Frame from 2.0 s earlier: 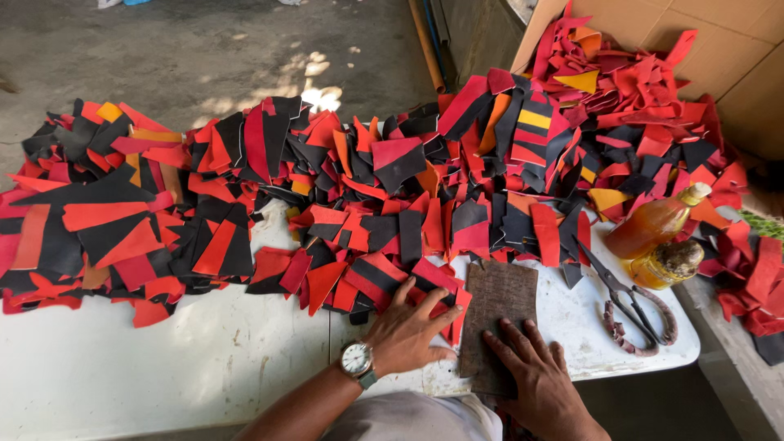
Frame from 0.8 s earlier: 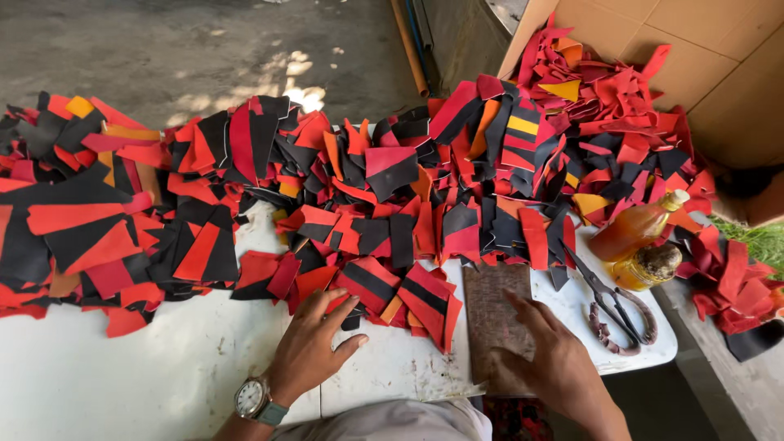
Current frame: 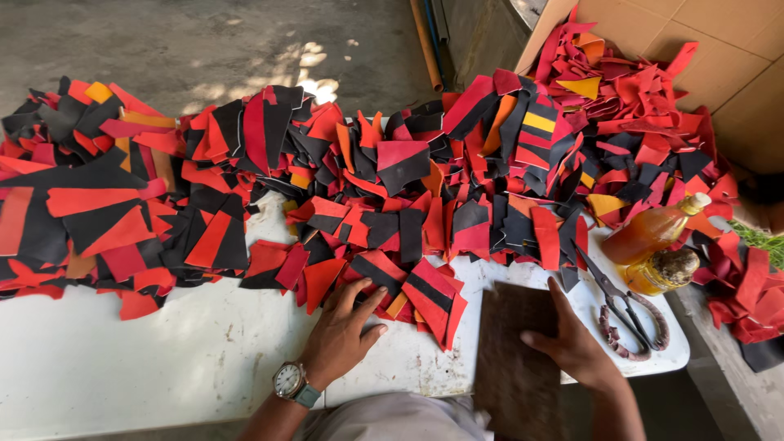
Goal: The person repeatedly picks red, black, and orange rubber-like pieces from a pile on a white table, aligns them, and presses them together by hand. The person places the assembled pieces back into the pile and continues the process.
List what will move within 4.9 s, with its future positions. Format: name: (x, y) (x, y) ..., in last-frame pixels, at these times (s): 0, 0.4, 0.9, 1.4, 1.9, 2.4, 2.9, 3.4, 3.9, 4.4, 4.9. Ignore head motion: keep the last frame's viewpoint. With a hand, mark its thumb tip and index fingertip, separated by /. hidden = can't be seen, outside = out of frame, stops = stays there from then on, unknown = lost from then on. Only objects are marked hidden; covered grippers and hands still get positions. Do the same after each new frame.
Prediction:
brown rectangular board: (517, 358) (523, 256) (527, 241) stops
tapered red piece with black stripe: (430, 295) (430, 295) (430, 295) (428, 301) (578, 288) (486, 332) (440, 328) (429, 234) (417, 246) (407, 222) (416, 225)
narrow red strip: (454, 321) (454, 321) (454, 321) (449, 336) hidden hidden hidden (470, 266) (464, 268) (472, 263) (445, 272)
left hand: (385, 329)/(382, 289) (380, 332)/(377, 291) (393, 324)/(381, 280) (405, 316)/(390, 266) (493, 284)/(482, 249) (457, 311)/(464, 287) (442, 308)/(443, 266) (424, 264)/(426, 249) (426, 277)/(429, 252) (407, 252)/(417, 216) (412, 257)/(420, 232)
right hand: (519, 336)/(549, 276) (529, 238)/(579, 179) (486, 307)/(492, 282) (439, 320)/(453, 306) (586, 316)/(592, 304) (488, 317)/(500, 276) (481, 333)/(461, 295) (455, 274)/(448, 266) (449, 289)/(446, 277) (458, 277)/(463, 267) (423, 276)/(420, 269)

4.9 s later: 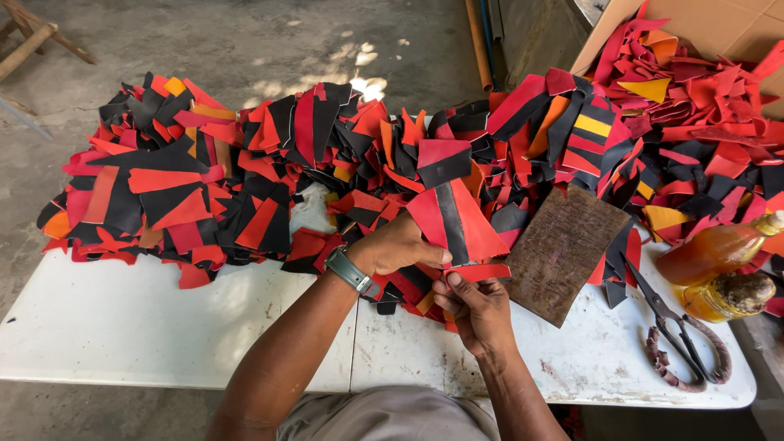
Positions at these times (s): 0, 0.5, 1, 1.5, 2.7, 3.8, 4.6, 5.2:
tapered red piece with black stripe: (452, 224) (449, 227) (528, 249) (546, 259) (511, 282) (485, 283) (446, 248) (442, 239)
narrow red strip: (479, 273) (480, 271) (572, 271) (590, 281) (561, 303) (532, 294) (500, 268) (506, 263)
left hand: (447, 256)/(457, 232) (447, 261)/(461, 221) (515, 244)/(505, 204) outside (486, 283)/(502, 261) (458, 282)/(475, 273) (467, 273)/(470, 253) (462, 274)/(463, 254)
right hand: (456, 277)/(454, 270) (457, 276)/(457, 268) (558, 272)/(553, 265) (580, 279)/(582, 271) (565, 295)/(556, 288) (535, 289)/(540, 285) (503, 279)/(510, 258) (497, 285)/(505, 261)

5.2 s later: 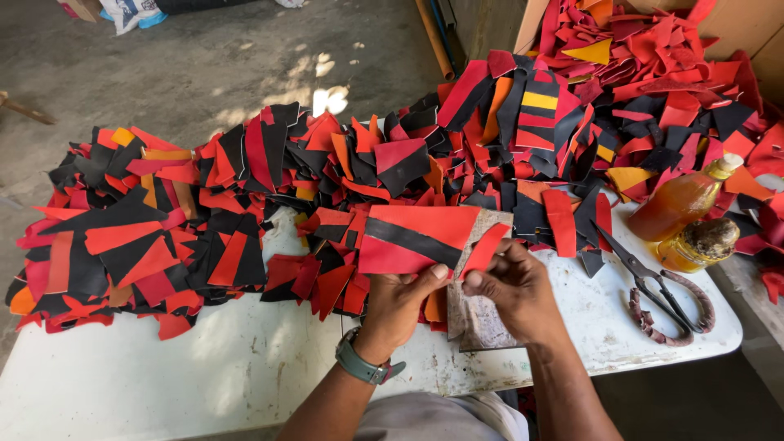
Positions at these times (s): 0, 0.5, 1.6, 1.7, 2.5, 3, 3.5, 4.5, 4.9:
tapered red piece with black stripe: (414, 240) (417, 246) (411, 259) (410, 276) (416, 286) (416, 288) (420, 287) (404, 304) (417, 307)
narrow red strip: (483, 251) (477, 256) (466, 255) (470, 267) (455, 277) (463, 276) (461, 266) (442, 275) (440, 269)
left hand: (439, 271)/(438, 251) (444, 275)/(445, 255) (441, 277)/(442, 264) (398, 290)/(426, 256) (423, 302)/(402, 272) (446, 290)/(440, 269) (447, 281)/(436, 262) (419, 268)/(429, 275) (409, 270)/(427, 268)
right hand: (477, 275)/(482, 249) (468, 282)/(474, 249) (452, 281)/(454, 253) (461, 291)/(457, 257) (455, 293)/(452, 279) (462, 284)/(459, 279) (467, 270)/(460, 275) (448, 272)/(443, 282) (466, 247)/(445, 272)

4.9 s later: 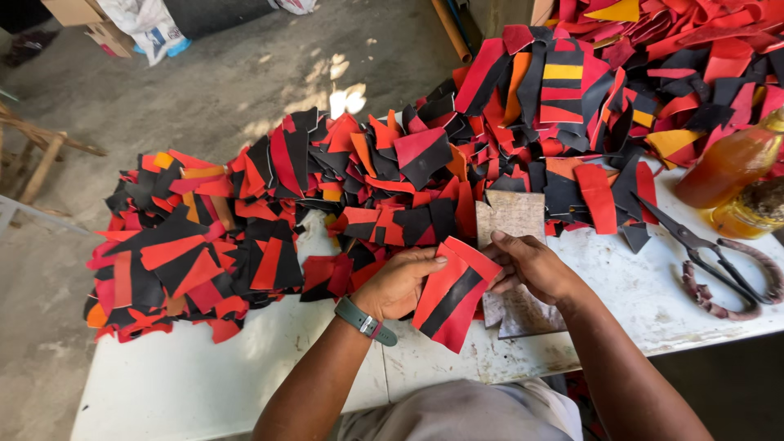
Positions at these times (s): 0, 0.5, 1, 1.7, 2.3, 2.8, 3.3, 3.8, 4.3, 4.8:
tapered red piece with black stripe: (452, 298) (434, 300) (438, 301) (440, 301) (427, 307) (430, 305) (451, 321) (440, 302) (440, 308) (447, 305)
narrow red strip: (473, 257) (482, 276) (486, 278) (485, 283) (474, 293) (475, 292) (476, 304) (470, 276) (473, 273) (478, 270)
left hand: (440, 261)/(459, 257) (464, 281)/(442, 278) (466, 276)/(440, 279) (467, 276)/(437, 278) (455, 278)/(450, 275) (460, 265)/(457, 264) (461, 278)/(449, 284) (448, 267)/(441, 241) (459, 282)/(445, 232) (462, 283)/(449, 248)
right hand: (498, 233)/(479, 260) (490, 284)/(486, 275) (488, 275)/(486, 274) (488, 278)/(486, 278) (477, 269)/(474, 264) (478, 267)/(473, 265) (469, 275)/(467, 272) (470, 267)/(467, 266) (473, 271)/(464, 255) (478, 276)/(469, 252)

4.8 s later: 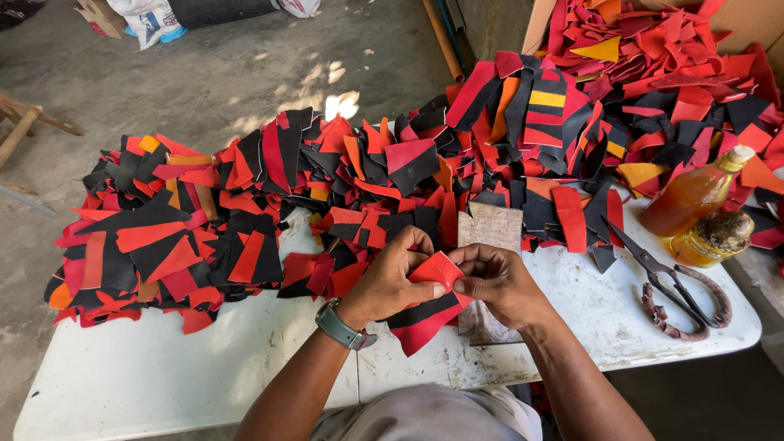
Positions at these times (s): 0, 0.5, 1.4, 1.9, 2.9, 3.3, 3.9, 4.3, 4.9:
brown rectangular board: (491, 272) (491, 272) (491, 272) (491, 272) (498, 271) (524, 272) (576, 296) stops
tapered red piece with black stripe: (424, 310) (413, 304) (419, 318) (413, 303) (119, 397) (150, 367) stops
narrow red strip: (456, 278) (449, 274) (447, 280) (439, 265) (152, 356) stops
rectangular red piece with black stripe: hidden hidden hidden hidden (402, 275) (402, 275) (401, 274) (415, 281) (397, 260)
left hand: (440, 290)/(430, 255) (435, 278)/(433, 265) (425, 264)/(425, 270) (416, 255)/(417, 261) (157, 380)/(59, 384) (237, 312)/(208, 301) (430, 306)/(416, 283) (406, 276)/(403, 273) (374, 253)/(375, 236)
right hand: (455, 285)/(448, 261) (443, 272)/(437, 268) (438, 257)/(435, 257) (435, 258)/(434, 253) (497, 286)/(533, 232) (545, 260)/(572, 225) (491, 316)/(492, 294) (442, 334)/(429, 296) (448, 326)/(451, 274)

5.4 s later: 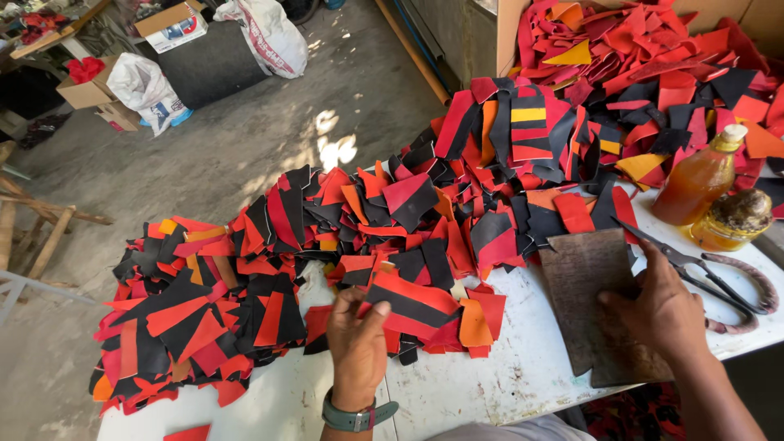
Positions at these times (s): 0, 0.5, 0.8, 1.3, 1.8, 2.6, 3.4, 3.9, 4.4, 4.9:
brown rectangular board: (600, 307) (480, 321) stops
rectangular red piece with black stripe: (409, 306) (335, 317) (402, 303) (423, 350) (419, 346) (409, 285) (407, 294) stops
narrow orange strip: hidden (335, 314) (453, 308) (458, 329) (469, 330) (458, 303) (459, 298) (458, 306) (460, 292) (460, 298)
left hand: (380, 308)/(366, 295) (342, 326)/(322, 325) (444, 341)/(447, 327) (431, 328)/(422, 319) (431, 332)/(429, 320) (450, 291)/(432, 268) (450, 295)/(445, 288) (441, 308)/(435, 296) (445, 313)/(440, 298) (444, 318)/(438, 303)
right hand: (606, 298)/(647, 244) (515, 280)/(523, 252) (454, 316)/(439, 293) (472, 317)/(454, 315) (466, 321)/(463, 313) (466, 293)/(464, 278) (464, 294)/(466, 297) (467, 308)/(463, 309) (470, 321)/(465, 314) (468, 324)/(465, 319)

